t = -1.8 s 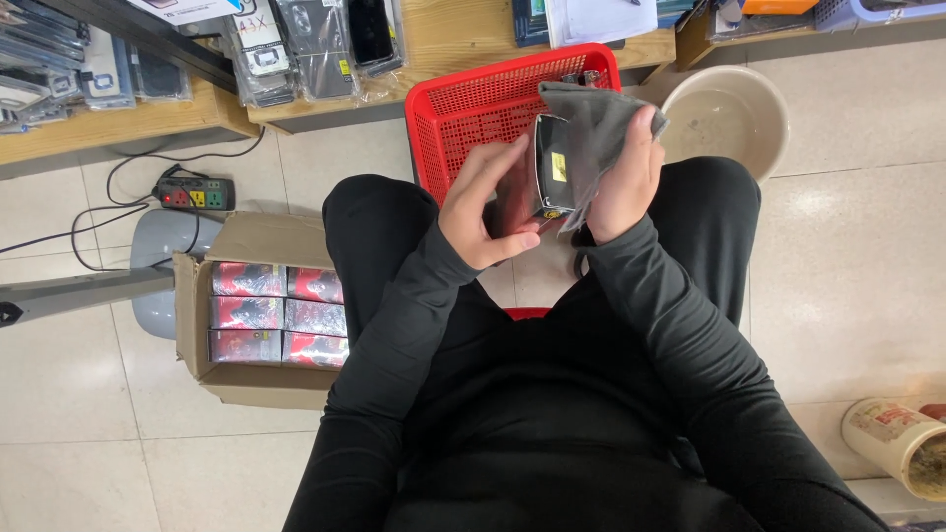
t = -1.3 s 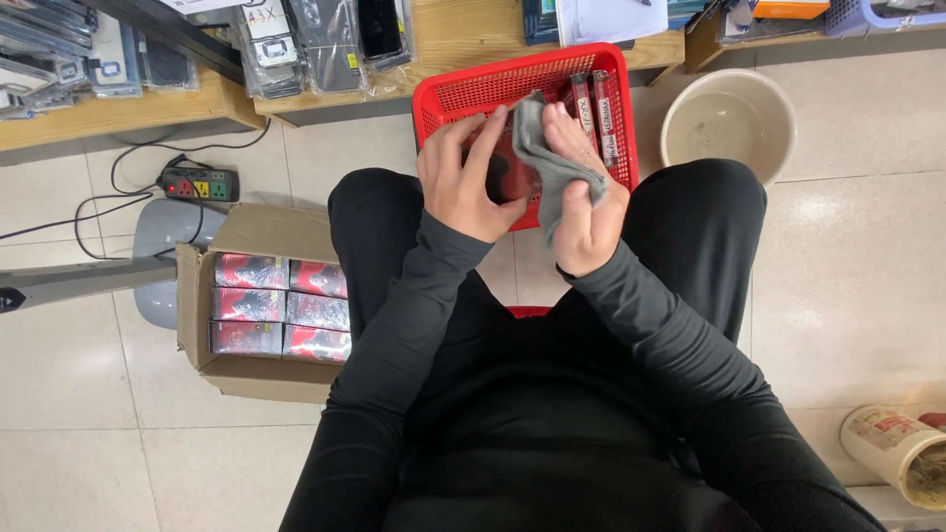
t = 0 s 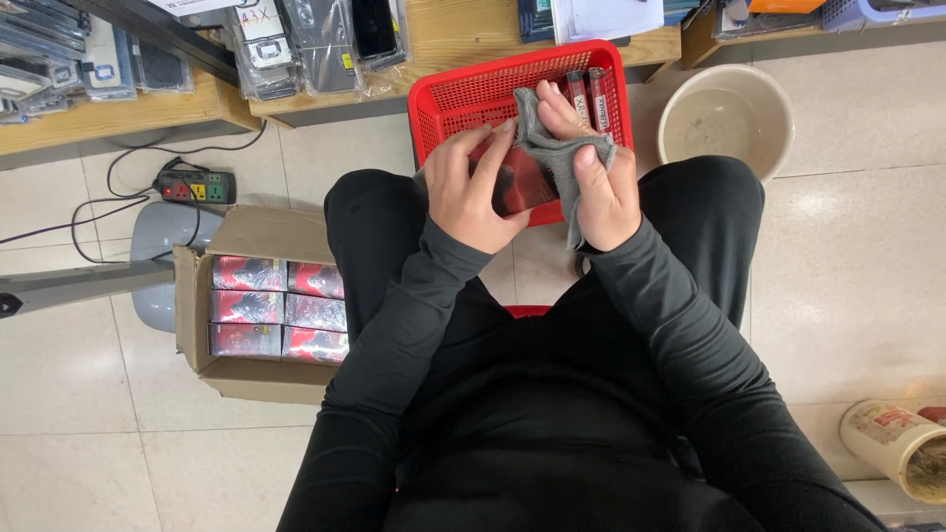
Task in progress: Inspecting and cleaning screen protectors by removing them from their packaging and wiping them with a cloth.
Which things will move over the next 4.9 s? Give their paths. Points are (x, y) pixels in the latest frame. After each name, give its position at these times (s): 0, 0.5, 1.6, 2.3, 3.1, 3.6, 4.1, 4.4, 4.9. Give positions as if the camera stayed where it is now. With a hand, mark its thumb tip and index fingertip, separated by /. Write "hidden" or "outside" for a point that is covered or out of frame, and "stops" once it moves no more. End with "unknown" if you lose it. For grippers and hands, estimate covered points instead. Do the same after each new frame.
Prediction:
red screen protector box: (514, 170) (472, 137) (458, 130) (525, 158) (461, 142) (503, 192) (410, 120) (367, 132) (455, 137)
gray cleaning cloth: (556, 155) (530, 174) (540, 169) (571, 154) (574, 152) (512, 149) (456, 224) (502, 233) (537, 204)
left hand: (527, 196)/(512, 124) (493, 170)/(448, 104) (490, 152)/(422, 99) (536, 190)/(494, 113) (491, 153)/(430, 89) (452, 148)/(499, 114) (362, 132)/(423, 99) (321, 133)/(353, 102) (498, 176)/(445, 119)
right hand: (580, 145)/(538, 106) (552, 183)/(515, 142) (555, 178)/(524, 135) (603, 137)/(552, 91) (643, 131)/(577, 105) (491, 218)/(500, 122) (441, 294)/(411, 239) (532, 212)/(494, 203) (563, 165)/(540, 145)

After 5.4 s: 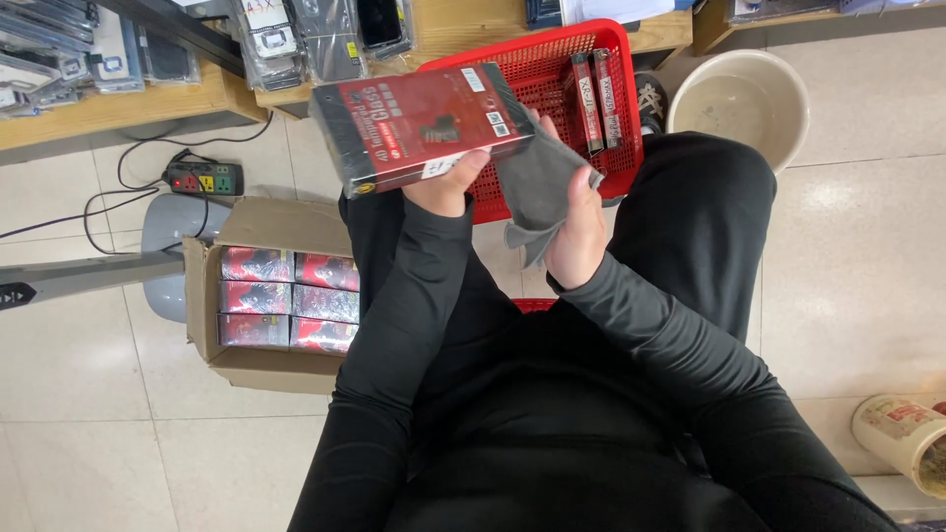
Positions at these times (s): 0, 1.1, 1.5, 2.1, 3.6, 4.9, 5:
red screen protector box: (423, 127) (440, 137) (445, 132) (417, 130) (460, 170) (394, 136) (416, 139)
gray cleaning cloth: hidden (511, 173) (502, 180) (529, 145) hidden (477, 19) outside
left hand: (496, 161)/(434, 104) (439, 146)/(458, 105) (450, 150)/(463, 105) (432, 156)/(411, 102) (523, 183)/(519, 169) (484, 144)/(424, 92) (485, 157)/(446, 116)
right hand: (590, 161)/(544, 121) (513, 239)/(512, 147) (514, 231)/(530, 141) (583, 151)/(554, 129) (597, 126)/(543, 106) (557, 30)/(544, 37) (554, 28)/(540, 40)

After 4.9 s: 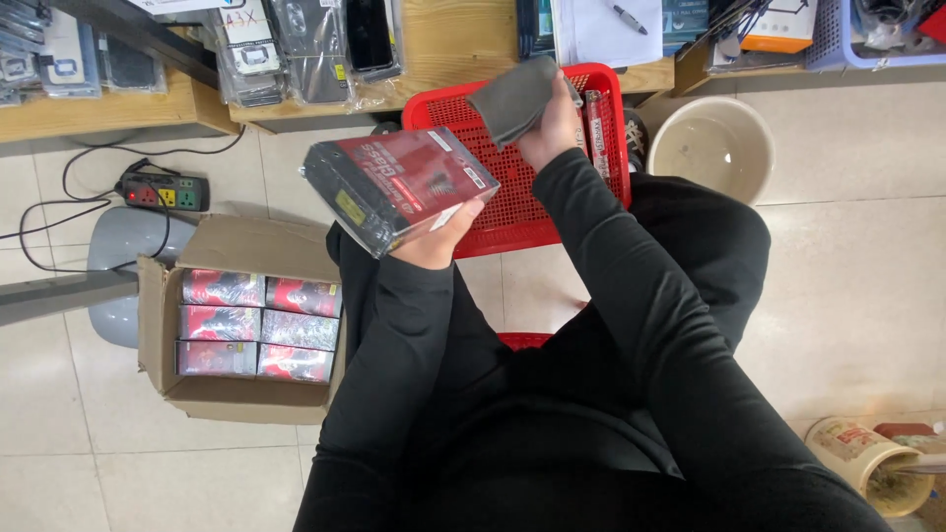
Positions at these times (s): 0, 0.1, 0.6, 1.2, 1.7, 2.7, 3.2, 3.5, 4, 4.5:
red screen protector box: (399, 186) (418, 185) (440, 167) (558, 102) (559, 107) (597, 111) (551, 93) (551, 104) (565, 95) (563, 121)
gray cleaning cloth: (514, 100) (508, 65) (528, 80) stops
left hand: (491, 198)/(433, 144) (491, 210)/(452, 165) (506, 206)/(431, 143) (540, 171)/(504, 85) (533, 176)/(517, 80) (580, 182)/(548, 86) (550, 147)/(505, 49) (553, 131)/(488, 67) (542, 122)/(520, 62) (534, 159)/(558, 75)
right hand: (559, 81)/(544, 84) (555, 77)/(538, 84) (540, 108)/(534, 111) (610, 88)/(595, 51) (593, 102)/(582, 72) (618, 92)/(626, 53) (571, 133)/(561, 128) (570, 155)/(569, 153) (568, 134)/(558, 118) (580, 148)/(569, 159)

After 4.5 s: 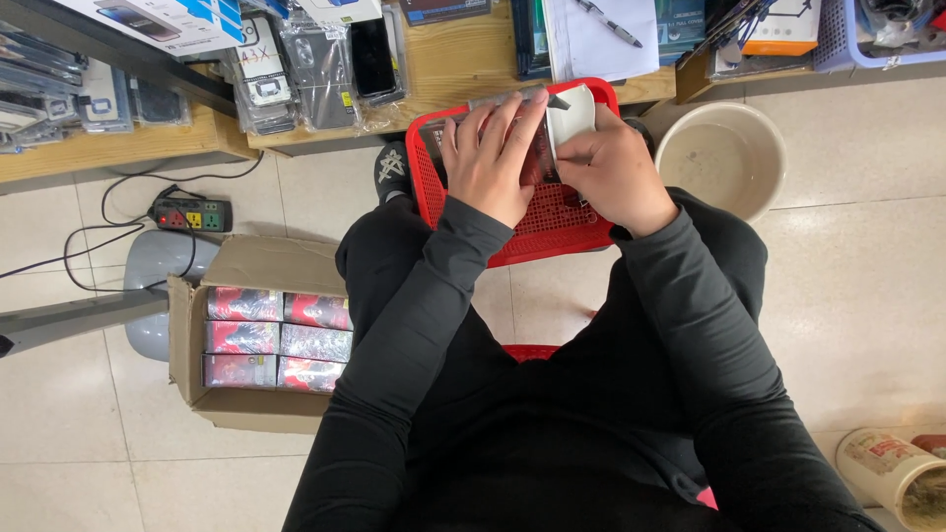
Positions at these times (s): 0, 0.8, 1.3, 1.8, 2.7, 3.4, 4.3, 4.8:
red screen protector box: (535, 142) (496, 192) (469, 178) (455, 188) (455, 188) (471, 190) stops
stack of white protector sleeves: (568, 124) (621, 61) (597, 74) (566, 150) (512, 151) (529, 179) (526, 187) (524, 176)
left hand: (524, 174)/(536, 95) (523, 187)/(478, 161) (493, 185)/(457, 175) (511, 116)/(526, 134) (525, 156)/(513, 142) (489, 199)/(473, 202) (498, 220)/(473, 205) (506, 224)/(480, 206)
right hand: (564, 162)/(555, 174) (699, 76)/(721, 99) (669, 70)/(688, 88) (635, 105)/(647, 114) (525, 157)/(520, 161) (530, 176)/(540, 176) (523, 188)/(535, 189) (509, 202)/(543, 169)

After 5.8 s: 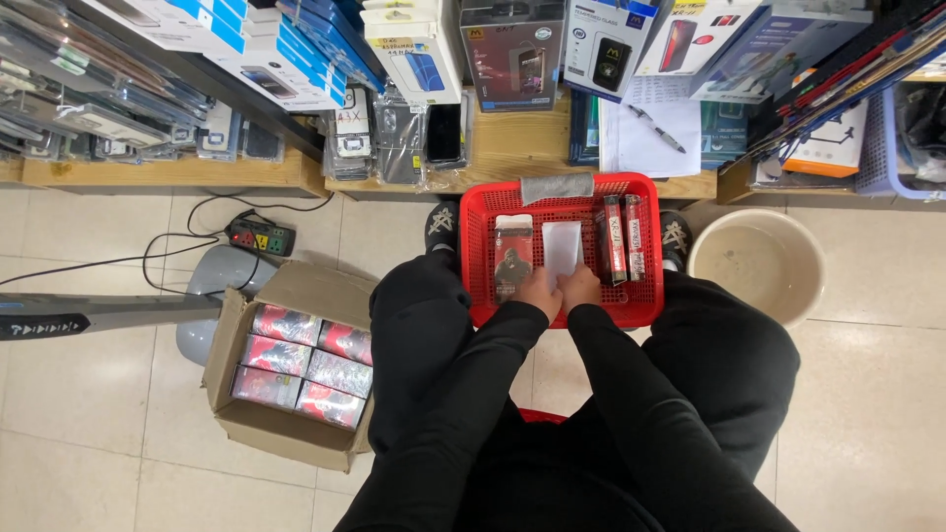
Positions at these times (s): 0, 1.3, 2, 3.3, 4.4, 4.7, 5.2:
stack of white protector sleeves: (562, 253) hidden hidden hidden (563, 279) stops
single white protector sleeve: hidden (541, 252) (513, 278) (550, 302) (578, 330) stops
black glass screen protector: hidden hidden hidden (568, 231) (609, 246) stops
left hand: (557, 291)/(546, 271) (516, 227)/(544, 211) (467, 236)/(552, 257) (528, 277)/(581, 287) (575, 321)/(615, 312) (575, 357)/(619, 322) (583, 333)/(591, 308)
right hand: (562, 274)/(583, 260) (563, 272)/(551, 276) (498, 328)/(506, 355) (585, 218)/(580, 222) (652, 231)/(594, 208) (644, 236)/(587, 212) (626, 243)/(580, 216)

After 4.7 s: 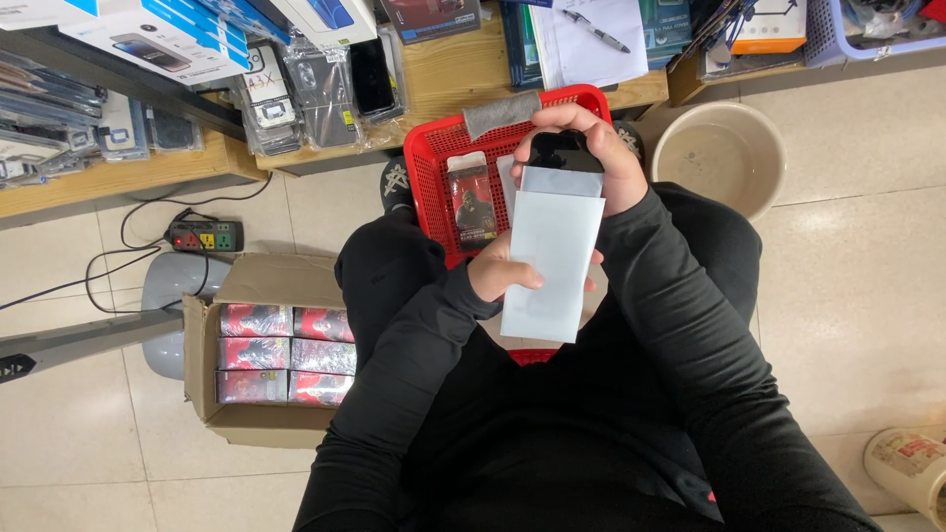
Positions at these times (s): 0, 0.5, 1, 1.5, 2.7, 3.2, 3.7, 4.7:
single white protector sleeve: (551, 256) (551, 251) (558, 246) (568, 251) (545, 313) (518, 310) (507, 301) (423, 256)
black glass screen protector: (563, 154) (560, 155) (575, 150) (610, 135) (543, 232) (517, 236) (498, 225) (431, 196)
left hand: (549, 277)/(589, 232) (554, 252)/(558, 225) (545, 288)/(550, 244) (552, 284)/(566, 241) (504, 198)/(567, 194) (476, 187)/(546, 195) (463, 181)/(513, 169) (373, 156)/(453, 141)
right hand: (600, 127)/(535, 117) (582, 140)/(528, 123) (601, 118)/(550, 119) (673, 66)/(600, 79) (577, 132)/(516, 150) (541, 184)/(506, 162) (517, 226)/(508, 143) (461, 322)/(424, 280)

